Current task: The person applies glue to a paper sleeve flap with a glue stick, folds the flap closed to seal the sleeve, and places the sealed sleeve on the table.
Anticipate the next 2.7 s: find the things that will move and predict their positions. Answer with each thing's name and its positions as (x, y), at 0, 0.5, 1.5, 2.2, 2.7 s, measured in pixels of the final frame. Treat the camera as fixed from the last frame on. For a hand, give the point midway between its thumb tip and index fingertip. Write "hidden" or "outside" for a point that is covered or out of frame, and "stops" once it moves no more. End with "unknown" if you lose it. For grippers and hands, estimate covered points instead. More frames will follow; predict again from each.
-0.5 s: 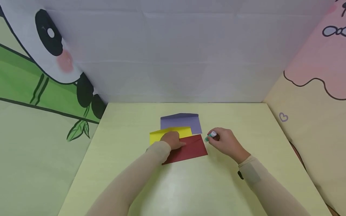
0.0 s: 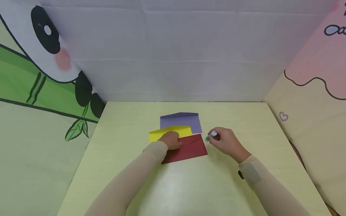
red paper envelope: (183, 149) (183, 149) (184, 148) (185, 146) (188, 144)
green and white glue stick: (211, 136) (208, 135) (210, 134) (214, 130) (215, 127)
left hand: (174, 143) (176, 144) (177, 143) (176, 140) (181, 139)
right hand: (204, 138) (201, 138) (203, 136) (208, 133) (208, 130)

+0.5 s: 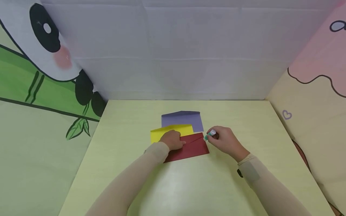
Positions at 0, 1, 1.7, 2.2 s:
red paper envelope: (184, 148) (185, 147) (187, 145) (189, 143)
green and white glue stick: (210, 134) (212, 133) (216, 129) (217, 126)
left hand: (177, 143) (178, 142) (177, 139) (182, 138)
right hand: (202, 137) (204, 135) (209, 132) (210, 129)

